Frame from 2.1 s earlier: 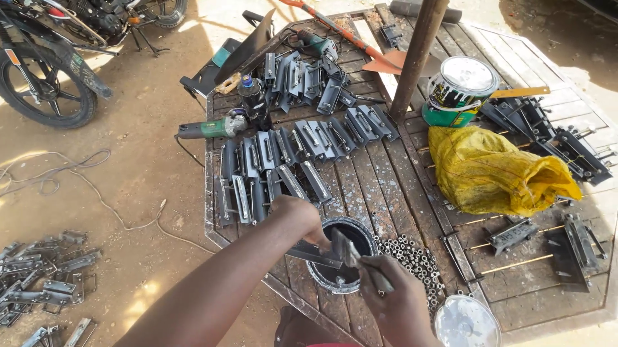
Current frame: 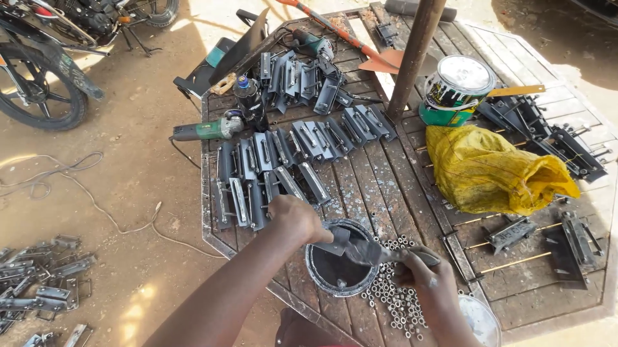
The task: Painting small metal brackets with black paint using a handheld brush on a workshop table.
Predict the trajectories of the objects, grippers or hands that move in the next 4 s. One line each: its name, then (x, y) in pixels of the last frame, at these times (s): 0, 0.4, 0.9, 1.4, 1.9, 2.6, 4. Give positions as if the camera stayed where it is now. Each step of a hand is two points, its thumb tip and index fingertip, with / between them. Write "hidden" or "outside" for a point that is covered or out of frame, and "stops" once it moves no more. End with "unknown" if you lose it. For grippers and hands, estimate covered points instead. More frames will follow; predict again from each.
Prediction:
paintbrush: (386, 255) (387, 250) (378, 263) (391, 261) (402, 263) (404, 263) (366, 248)
metal tube bracket: (330, 241) (330, 219) (331, 222) (341, 221) (336, 219) (339, 218) (307, 262)
left hand: (327, 235)/(298, 224) (337, 220)/(298, 223) (344, 227)/(304, 232) (349, 230)/(307, 231) (351, 235)/(310, 235) (354, 242)/(317, 237) (299, 257)/(302, 291)
right hand: (403, 254)/(395, 259) (401, 268)/(394, 255) (385, 277)/(377, 262) (397, 273)/(387, 261) (422, 269)/(407, 265) (427, 273)/(412, 265) (370, 274)/(365, 251)

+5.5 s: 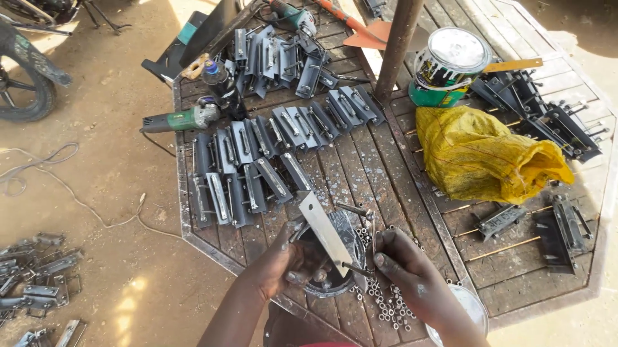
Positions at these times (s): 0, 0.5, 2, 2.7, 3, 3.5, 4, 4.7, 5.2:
metal tube bracket: (311, 241) (321, 248) (346, 156) (322, 164) (317, 170) stops
flat metal plate with bolts: (326, 233) (336, 241) (341, 157) (325, 166) (321, 172) stops
metal tube bracket: (501, 220) (501, 220) (501, 220) (501, 220) (501, 220) (492, 210) (439, 240) (402, 253) (408, 251)
flat metal plate with bolts: (496, 215) (496, 215) (496, 215) (496, 215) (496, 215) (487, 208) (430, 240) (392, 250) (413, 254)
left hand: (281, 221)/(327, 267) (293, 227)/(330, 270) (285, 167)/(291, 186) (285, 183)/(281, 196) (306, 175)/(300, 190) (428, 249)/(427, 258) (435, 240)/(427, 233) (400, 225)/(405, 242) (408, 255)/(412, 255)
right hand: (378, 261)/(373, 260) (371, 269)/(364, 259) (337, 162)/(350, 146) (326, 166)/(337, 157) (368, 193)/(375, 194) (474, 198)/(512, 219) (441, 251)/(450, 237) (462, 238)/(454, 247) (418, 271)/(429, 263)

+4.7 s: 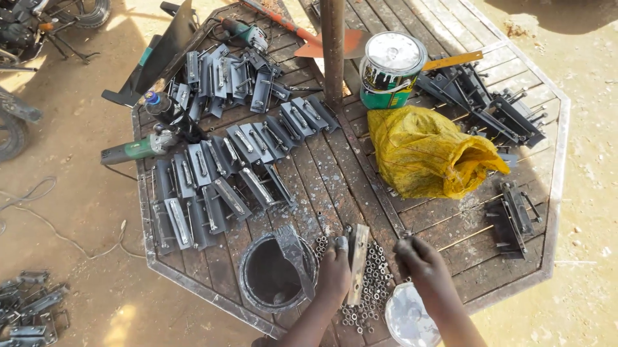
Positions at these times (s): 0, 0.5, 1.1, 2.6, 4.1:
paintbrush: (296, 258) (296, 258) (296, 258) (296, 258) (274, 262)
metal tube bracket: (356, 263) (365, 264) (358, 286) (235, 248) (173, 230)
flat metal plate with bolts: (351, 260) (373, 263) (388, 234) (402, 255) (402, 255)
left hand: (344, 239)/(352, 255) (357, 266)/(361, 266) (352, 273)/(359, 267) (228, 250)/(236, 262) (178, 237)/(185, 231)
right hand: (401, 247)/(394, 256) (367, 282)/(377, 273) (379, 246)/(390, 226) (301, 257)/(312, 256) (264, 266)/(267, 252)

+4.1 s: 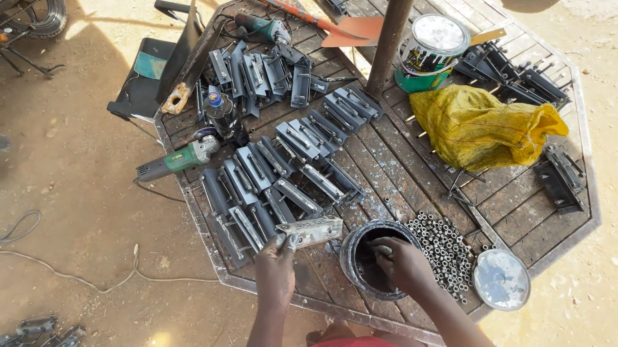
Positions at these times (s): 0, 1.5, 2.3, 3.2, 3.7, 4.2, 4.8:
paintbrush: (380, 253) (449, 258) (416, 258) (429, 246) (472, 243) (409, 274) (411, 288)
metal tube bracket: (311, 232) (349, 241) (368, 244) (368, 239) (369, 237) (363, 239) (360, 241)
left hand: (294, 242)/(293, 235) (325, 247)/(327, 247) (344, 255)/(343, 247) (338, 260)/(339, 250) (337, 252)/(341, 246) (336, 260)/(344, 261) (334, 257)/(339, 256)
right hand: (376, 257)/(372, 243) (475, 266)/(463, 260) (416, 268)/(413, 251) (449, 259)/(438, 254) (481, 251)/(474, 245) (409, 298)/(403, 285) (421, 306)/(408, 291)

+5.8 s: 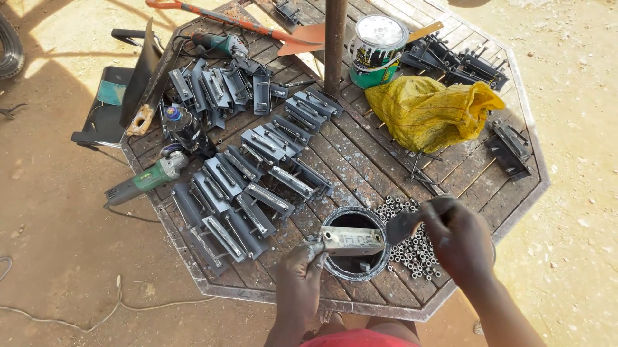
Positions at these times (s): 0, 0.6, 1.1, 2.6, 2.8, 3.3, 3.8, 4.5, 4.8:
paintbrush: (417, 218) (409, 223) (383, 214) (395, 221) (354, 232) (353, 227) (400, 227) (385, 215) (405, 232)
metal tube bracket: (351, 240) (347, 242) (361, 240) (318, 227) (290, 238) (286, 246) (341, 240) (353, 242) (347, 234)
left hand: (323, 259)/(325, 259) (321, 261)/(325, 254) (334, 255)/(336, 254) (291, 240)/(292, 231) (266, 245)/(263, 236) (263, 255)/(263, 247) (311, 249)/(313, 242) (326, 249)/(322, 238) (319, 241)/(323, 234)
right hand: (424, 207)/(421, 219) (414, 212)/(411, 222) (404, 203)/(395, 210) (398, 222)/(394, 220) (348, 233)/(352, 231) (352, 226)/(354, 227) (425, 224)/(425, 230) (413, 211)/(407, 219) (424, 225)/(418, 232)

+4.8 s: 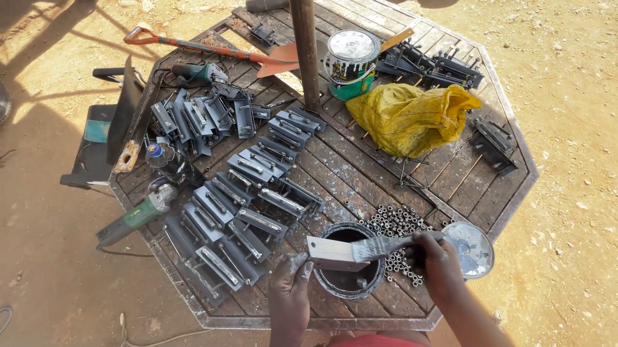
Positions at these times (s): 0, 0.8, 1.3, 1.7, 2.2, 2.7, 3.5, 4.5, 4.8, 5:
paintbrush: (396, 244) (395, 237) (372, 229) (427, 234) (370, 240) (395, 237) (443, 246) (433, 242) (426, 241) (428, 249)
metal tube bracket: (337, 254) (347, 256) (349, 260) (335, 246) (339, 248) (349, 251) (357, 261) (358, 262) (359, 249) (366, 253)
left hand: (309, 265)/(313, 257) (322, 264)/(325, 258) (322, 263)/(326, 257) (310, 251)/(308, 242) (313, 257)/(313, 246) (331, 262)/(332, 250) (328, 270)/(329, 256) (367, 265)/(350, 255) (367, 258)/(345, 253) (360, 251)/(360, 277)
right hand: (414, 235)/(408, 243) (401, 226)/(396, 236) (393, 217)/(385, 227) (443, 232)/(431, 232) (391, 235)/(381, 234) (406, 232)/(400, 235) (450, 233)/(447, 250) (371, 269)/(368, 258) (375, 267)/(379, 258) (378, 263)/(386, 264)

